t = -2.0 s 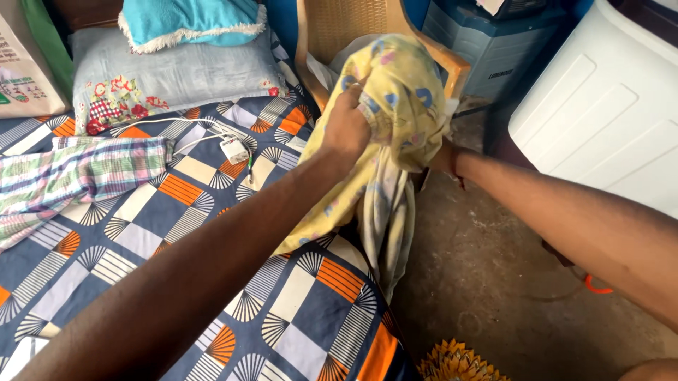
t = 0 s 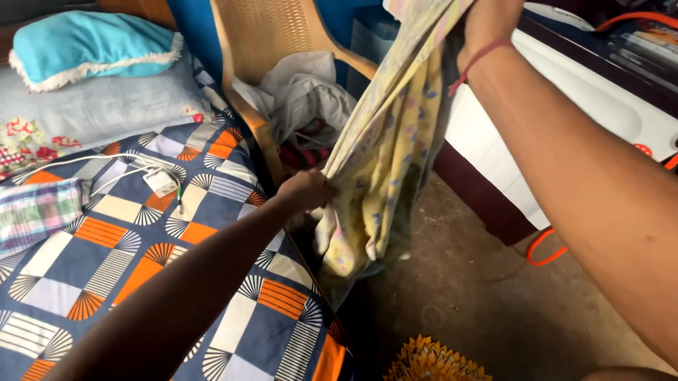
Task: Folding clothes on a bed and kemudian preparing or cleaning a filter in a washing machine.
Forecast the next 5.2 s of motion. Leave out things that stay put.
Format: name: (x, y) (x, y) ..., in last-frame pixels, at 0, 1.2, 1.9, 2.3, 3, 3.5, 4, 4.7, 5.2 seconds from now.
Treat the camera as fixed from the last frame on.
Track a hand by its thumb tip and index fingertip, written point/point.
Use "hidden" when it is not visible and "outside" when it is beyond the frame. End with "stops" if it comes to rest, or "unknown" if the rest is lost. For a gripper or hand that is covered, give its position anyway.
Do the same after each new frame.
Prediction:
yellow patterned bedsheet: (381, 153) (397, 190) (391, 172) (422, 148) (398, 192) (440, 146) (443, 154) (428, 213) (408, 230)
left hand: (339, 195)/(326, 201) (372, 93)/(363, 107) (389, 115)/(380, 110) (348, 196)/(345, 191) (440, 79)/(437, 77) (414, 216)/(390, 193) (353, 165)/(350, 158) (404, 96)/(409, 102) (427, 126)/(429, 135)
right hand: outside (449, 106)/(440, 119) (453, 63)/(428, 68) (551, 14)/outside (425, 132)/(430, 106) (524, 27)/(511, 29) (586, 25)/(566, 27) (460, 177)/(439, 160) (432, 113)/(433, 126)

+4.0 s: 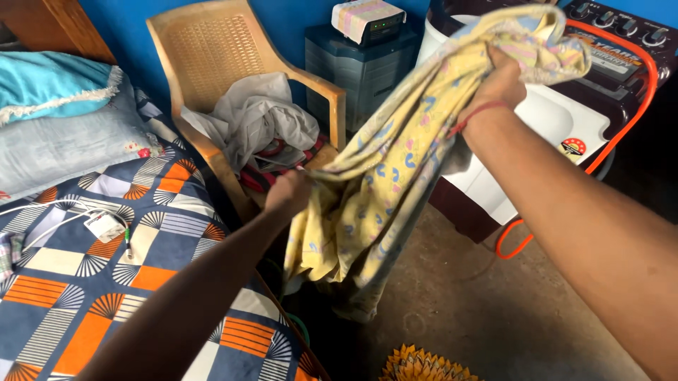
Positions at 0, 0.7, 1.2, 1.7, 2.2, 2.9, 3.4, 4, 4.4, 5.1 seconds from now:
yellow patterned bedsheet: (390, 169) (382, 230) (363, 250) (377, 237) (379, 226) (373, 238) (383, 230) (405, 214) (373, 251) (366, 236)
left hand: (307, 187)/(303, 180) (344, 118)/(350, 122) (368, 146)/(373, 152) (357, 150)/(353, 143) (355, 157)/(351, 141) (285, 158)/(269, 156) (400, 132)/(386, 108) (363, 159)/(350, 146) (388, 151)/(393, 136) (314, 175)/(315, 144)
right hand: (496, 42)/(481, 44) (406, 192)/(386, 176) (373, 132)/(377, 143) (388, 130)/(398, 142) (460, 137)/(445, 131) (497, 163)/(494, 159) (401, 141)/(403, 139) (509, 92)/(507, 80) (400, 195)/(398, 155) (400, 172)/(407, 156)

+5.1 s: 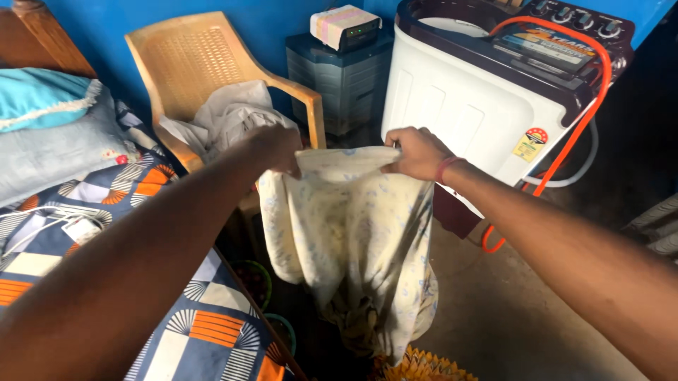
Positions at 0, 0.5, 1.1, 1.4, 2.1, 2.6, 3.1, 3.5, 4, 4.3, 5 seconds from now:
yellow patterned bedsheet: (355, 238) (350, 218) (313, 251) (300, 259) (320, 241) (316, 230) (320, 238) (329, 256) (315, 249) (310, 244) (328, 240)
left hand: (300, 181)/(299, 151) (256, 166)/(243, 150) (276, 161)/(263, 150) (251, 177)/(249, 166) (250, 177)/(245, 174) (184, 184)/(181, 185) (139, 201)/(138, 202) (172, 231)/(178, 230) (147, 212)/(146, 205) (138, 183)/(136, 186) (214, 148)/(220, 153)
right hand: (383, 173)/(390, 157) (390, 127)/(398, 125) (263, 187)/(256, 158) (260, 178)/(269, 168) (357, 162)/(345, 158) (426, 155)/(421, 154) (453, 173)/(449, 168) (450, 174)/(446, 173) (452, 174)/(448, 173) (446, 175)/(442, 175) (383, 137)/(378, 147)

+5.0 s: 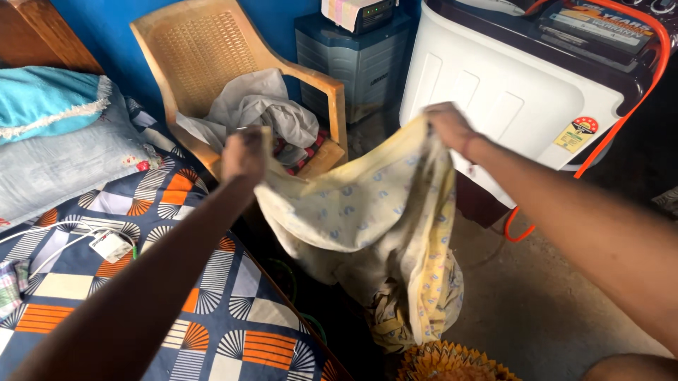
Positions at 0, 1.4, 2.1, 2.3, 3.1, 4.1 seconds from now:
yellow patterned bedsheet: (376, 222) (354, 227) (365, 243) (365, 255) (364, 234) (371, 243)
left hand: (260, 132)/(261, 137) (268, 166)/(244, 168) (310, 196)/(322, 171) (353, 187)/(336, 165) (323, 177)/(313, 178) (368, 151)/(368, 140)
right hand: (425, 114)/(420, 125) (447, 161)/(434, 157) (377, 159)/(366, 156) (346, 165)/(339, 160) (411, 150)/(404, 155) (348, 187)/(351, 175)

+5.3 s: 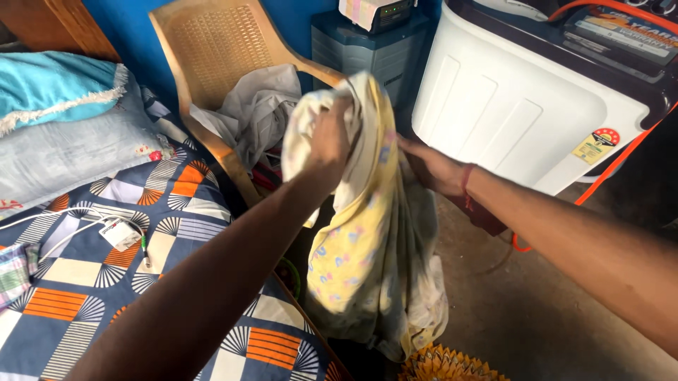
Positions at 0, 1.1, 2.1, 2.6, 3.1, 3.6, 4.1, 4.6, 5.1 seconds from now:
yellow patterned bedsheet: (371, 217) (379, 204) (341, 249) (352, 229) (370, 154) (369, 182) (330, 248) (360, 219) (369, 192)
left hand: (341, 99)/(344, 105) (367, 213)/(354, 212) (340, 187)/(360, 172) (354, 153)/(336, 148) (357, 246)/(349, 192) (310, 209)/(299, 207) (341, 181)/(323, 160) (367, 187)/(335, 146) (328, 218)/(322, 213)
right hand: (396, 137)/(376, 147) (392, 80)/(382, 92) (383, 219)/(358, 166) (377, 166)/(368, 170) (419, 42)/(365, 47) (450, 96)/(441, 91) (324, 234)/(342, 158) (384, 142)/(384, 148) (406, 102)/(382, 114)

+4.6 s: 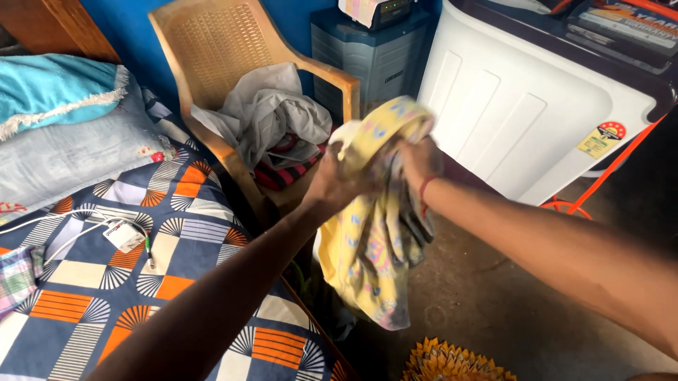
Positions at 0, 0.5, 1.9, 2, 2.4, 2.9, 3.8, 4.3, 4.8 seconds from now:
yellow patterned bedsheet: (371, 217) (380, 190) (502, 108) (505, 113) (566, 35) (550, 34) (554, 38) (563, 10) (541, 13)
left hand: (379, 186)/(345, 143) (338, 215)/(331, 210) outside outside (575, 42)/outside (454, 141)/(464, 91) (441, 113)/(438, 106) (463, 116)/(465, 118) (446, 48)/(436, 46)
right hand: (395, 139)/(395, 145) (419, 98)/(394, 110) (533, 50)/(545, 50) (564, 28)/(567, 29) outside outside (573, 51)/(553, 46) (597, 28)/(583, 10) (543, 1)/(536, 2)

